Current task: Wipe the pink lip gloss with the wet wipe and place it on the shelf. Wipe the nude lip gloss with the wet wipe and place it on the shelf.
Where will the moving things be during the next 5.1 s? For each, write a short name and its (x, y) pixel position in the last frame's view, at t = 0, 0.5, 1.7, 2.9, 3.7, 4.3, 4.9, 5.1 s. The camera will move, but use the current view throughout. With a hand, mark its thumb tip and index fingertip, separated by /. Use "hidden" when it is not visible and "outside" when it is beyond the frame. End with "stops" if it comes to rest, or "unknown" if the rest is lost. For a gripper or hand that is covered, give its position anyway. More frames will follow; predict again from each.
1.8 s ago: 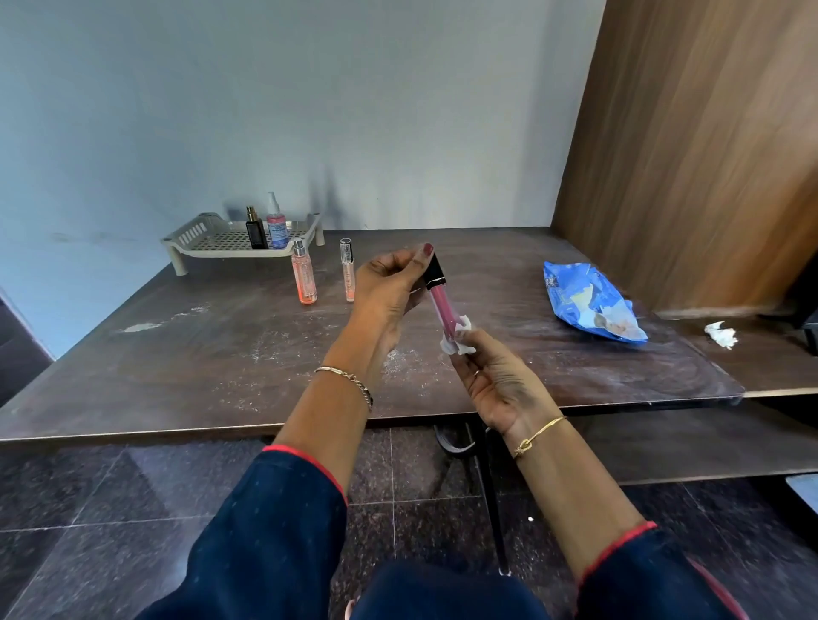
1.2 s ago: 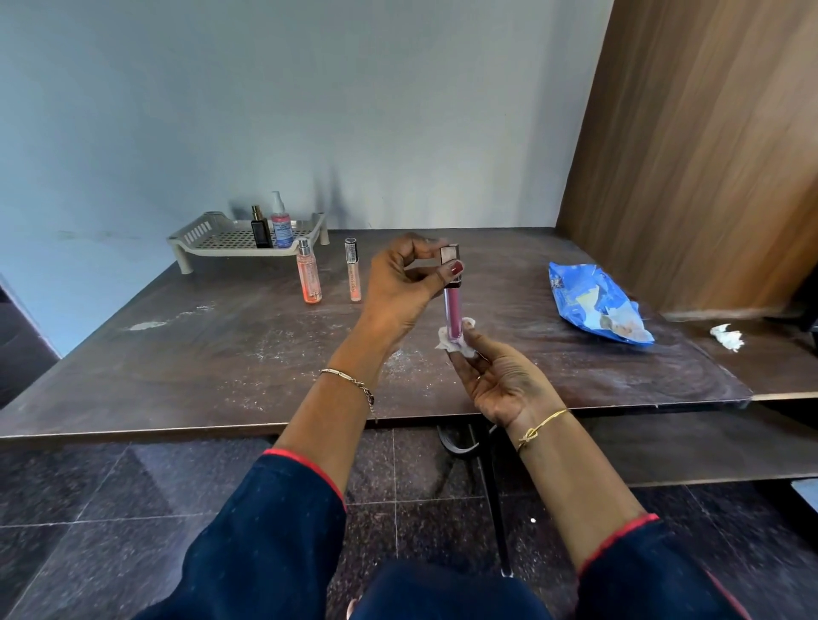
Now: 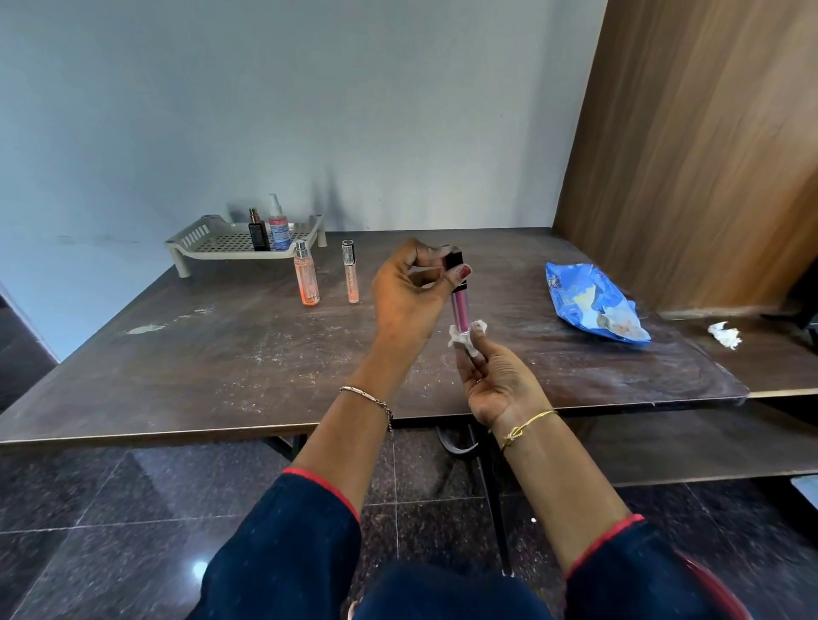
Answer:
pink lip gloss with black cap: (458, 294) (459, 286) (372, 291) (226, 219) (236, 225) stops
nude lip gloss with silver cap: (350, 271) (350, 271) (350, 271) (350, 271) (350, 271) (350, 271) (361, 273) (390, 280)
crumpled white wet wipe: (468, 337) (484, 320) (457, 330) stops
left hand: (463, 273)/(445, 259) (463, 263)/(446, 251) (379, 266)/(368, 252) (229, 205)/(225, 193) (237, 183)/(222, 164) (352, 233)/(345, 227) (356, 238)/(359, 237) (379, 249)/(386, 242)
right hand: (466, 323)/(463, 331) (477, 310)/(483, 312) (441, 278)/(424, 268) (287, 207)/(282, 208) (299, 192)/(298, 193) (384, 244)/(386, 245) (429, 275)/(424, 274) (448, 308)/(446, 305)

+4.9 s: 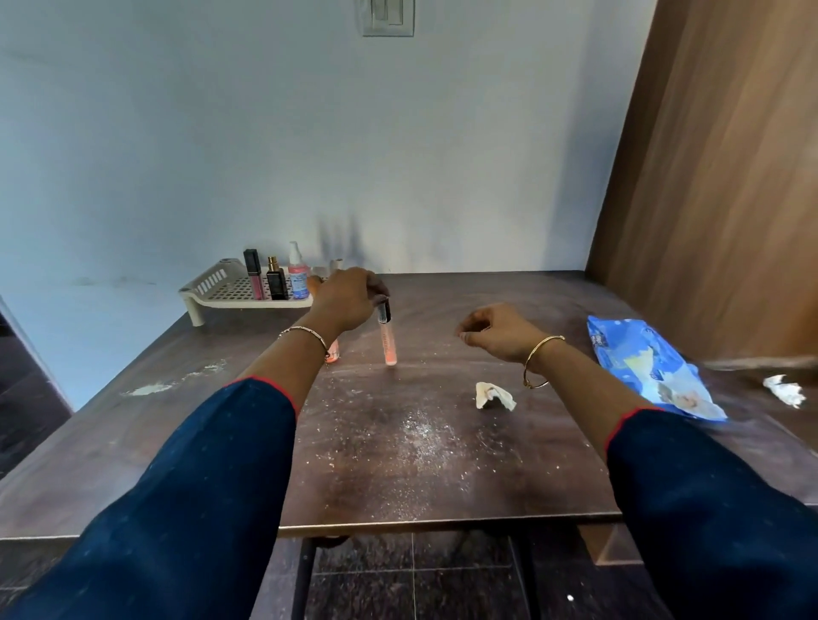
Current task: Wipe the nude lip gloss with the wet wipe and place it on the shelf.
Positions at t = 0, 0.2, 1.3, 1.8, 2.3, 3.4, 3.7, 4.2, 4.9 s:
nude lip gloss with silver cap: (386, 330) (419, 340) (470, 371) (469, 372) (470, 370) (473, 371) (475, 370) (471, 371) (468, 375)
crumpled white wet wipe: (493, 396) (493, 396) (470, 377) (465, 366) (469, 366) (467, 354) (463, 389) (473, 378) (467, 353)
left hand: (383, 293)/(386, 292) (409, 308)/(416, 300) (476, 329)/(474, 327) (474, 329)/(473, 328) (471, 329)/(472, 329) (474, 329)/(477, 331) (473, 328)/(478, 330) (470, 341)/(471, 330) (468, 344)/(465, 334)
right hand: (463, 336)/(457, 333) (485, 375)/(482, 369) (480, 375)/(479, 371) (472, 365)/(481, 366) (466, 364)/(484, 362) (467, 364)/(488, 350) (458, 395)/(482, 385) (466, 387)/(486, 379) (472, 355)/(476, 348)

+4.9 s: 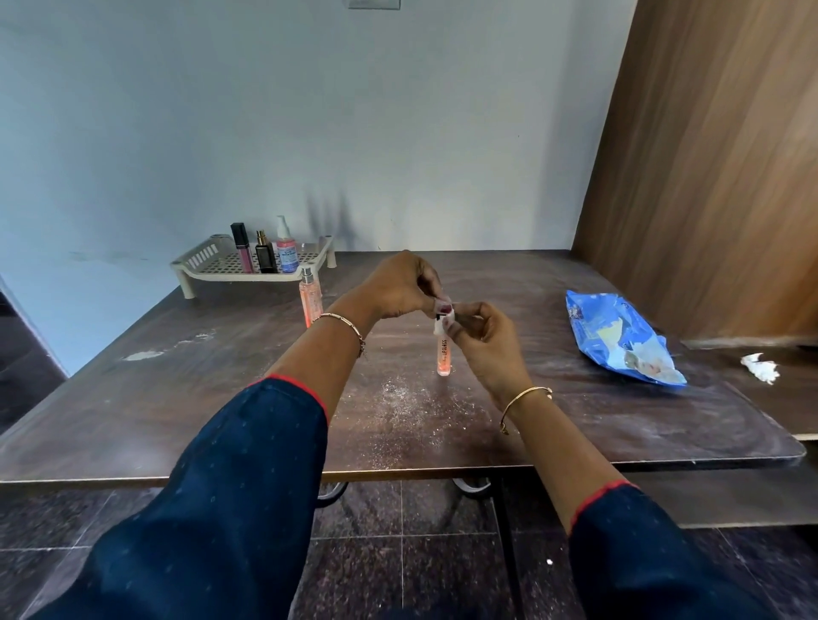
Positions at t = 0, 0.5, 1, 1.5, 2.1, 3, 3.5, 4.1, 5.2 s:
nude lip gloss with silver cap: (444, 341) (439, 339) (447, 341) (446, 342) (445, 341) (432, 323) (420, 329) (417, 335) (421, 356)
crumpled white wet wipe: (444, 321) (438, 345) (453, 318) (458, 318) (444, 362) (436, 348) (448, 372) (448, 373) (426, 305)
left hand: (442, 310)/(439, 301) (422, 306)/(430, 299) (443, 308)/(449, 302) (440, 310)/(447, 305) (448, 310)/(448, 311) (426, 290)/(425, 276) (403, 310)/(406, 281) (434, 359)/(436, 339) (423, 364)/(424, 335)
right hand: (446, 321)/(450, 315) (432, 347)/(445, 338) (453, 314)/(457, 316) (458, 308)/(459, 314) (441, 364)/(453, 356) (432, 348)/(436, 337) (437, 372)/(446, 351) (443, 369)/(451, 365) (437, 316)/(429, 306)

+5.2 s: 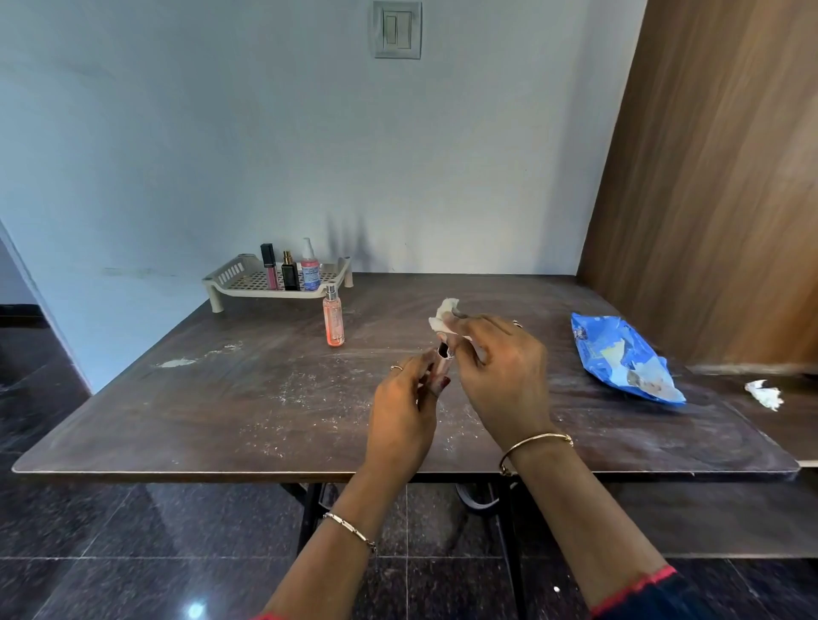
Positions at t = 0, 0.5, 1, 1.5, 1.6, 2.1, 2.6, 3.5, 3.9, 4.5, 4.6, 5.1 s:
nude lip gloss with silver cap: (438, 366) (422, 364) (423, 374) (421, 358) (414, 356) (419, 364) (405, 347) (404, 346) (406, 351) (401, 350) (402, 352) (378, 349)
crumpled white wet wipe: (446, 318) (480, 329) (419, 330) (433, 388) (427, 398) (423, 311) (414, 368) (407, 367) (408, 373) (403, 371) (407, 379) (443, 384)
left hand: (440, 373)/(441, 347) (415, 375)/(435, 357) (423, 367)/(445, 354) (420, 354)/(454, 353) (410, 351)/(450, 351) (415, 357)/(437, 350) (404, 336)/(428, 335) (394, 341)/(423, 341) (403, 344)/(423, 348) (401, 337)/(427, 333) (392, 334)/(425, 333) (382, 337)/(389, 338)
right hand: (456, 329)/(448, 320) (476, 329)/(497, 324) (439, 353)/(416, 339) (441, 424)/(423, 402) (442, 429)/(424, 409) (439, 337)/(422, 321) (428, 389)/(405, 373) (421, 381)/(396, 366) (422, 382)/(400, 368) (422, 386)/(397, 368) (425, 393)/(399, 376) (452, 387)/(456, 375)

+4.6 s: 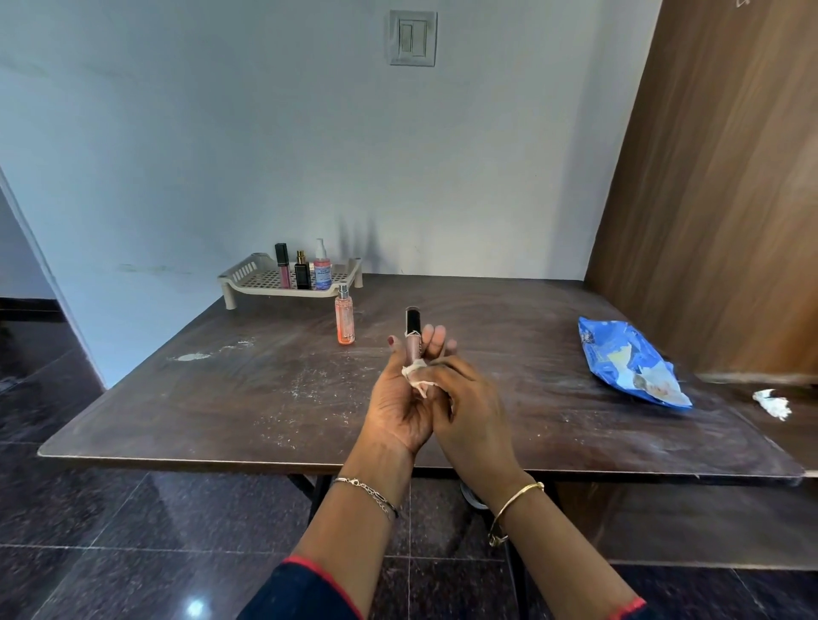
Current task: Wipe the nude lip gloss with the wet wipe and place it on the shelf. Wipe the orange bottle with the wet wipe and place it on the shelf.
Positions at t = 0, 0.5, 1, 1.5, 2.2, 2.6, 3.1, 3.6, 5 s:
nude lip gloss with silver cap: (414, 349) (390, 346) (406, 352) (325, 318) (248, 251) (261, 262) stops
orange spray bottle: (344, 314) (344, 314) (344, 314) (344, 314) (344, 314) (344, 314) (344, 314) (344, 314) (440, 363)
crumpled white wet wipe: (418, 376) (452, 383) (463, 390) (463, 390) (463, 390) (463, 390) (463, 390) (463, 390) (451, 345)
left hand: (404, 332)/(436, 332) (394, 335)/(401, 336) (416, 345)/(407, 346) (337, 314)/(327, 312) (256, 250)/(246, 247) (267, 262)/(259, 258) (265, 248)/(233, 228) (350, 277)/(343, 278) (446, 325)/(433, 322)
right hand: (435, 389)/(411, 373) (461, 385)/(465, 373) (489, 374)/(462, 361) (357, 295)/(325, 265) (317, 255)/(307, 259) (317, 256)/(310, 259) (326, 248)/(322, 250) (368, 277)/(366, 279) (462, 344)/(453, 337)

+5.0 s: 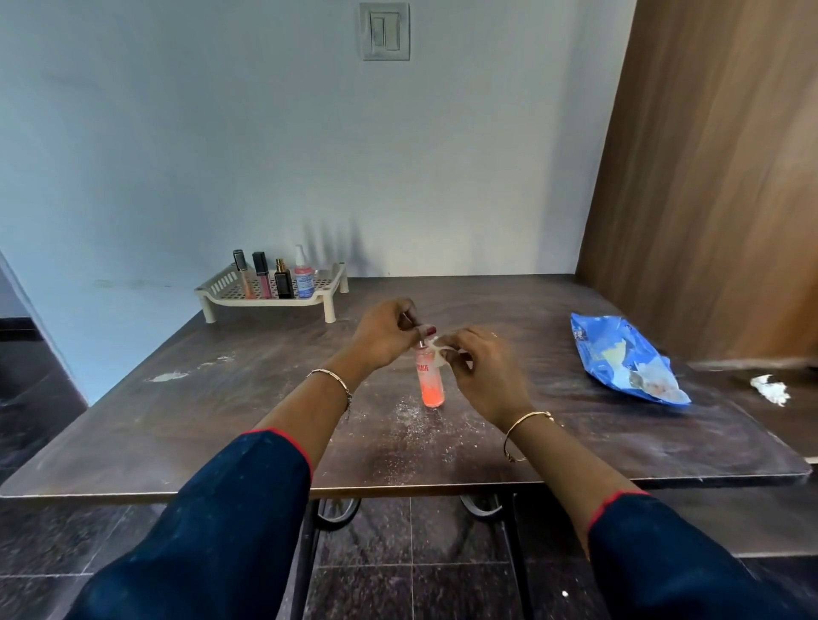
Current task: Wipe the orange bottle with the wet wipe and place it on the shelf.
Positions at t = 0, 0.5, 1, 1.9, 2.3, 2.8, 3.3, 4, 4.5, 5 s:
orange spray bottle: (428, 371) (431, 367) (436, 364) (446, 366) (435, 366) (428, 365) (416, 367) stops
crumpled white wet wipe: (438, 352) (428, 395) (429, 376) (436, 393) (428, 393) (427, 392) (428, 348) (407, 389) (409, 346) (413, 373)
left hand: (431, 331)/(418, 328) (440, 329)/(425, 323) (449, 333)/(434, 326) (463, 338)/(445, 330) (445, 337)/(432, 330) (433, 337)/(432, 333) (415, 335)/(422, 327) stops
right hand: (449, 351)/(439, 344) (445, 399)/(441, 402) (446, 387)/(440, 390) (451, 404)/(445, 405) (445, 399)/(441, 399) (443, 401)/(442, 407) (444, 349)/(431, 342) (429, 403)/(420, 396) (428, 374)/(407, 357) (434, 378)/(417, 370)

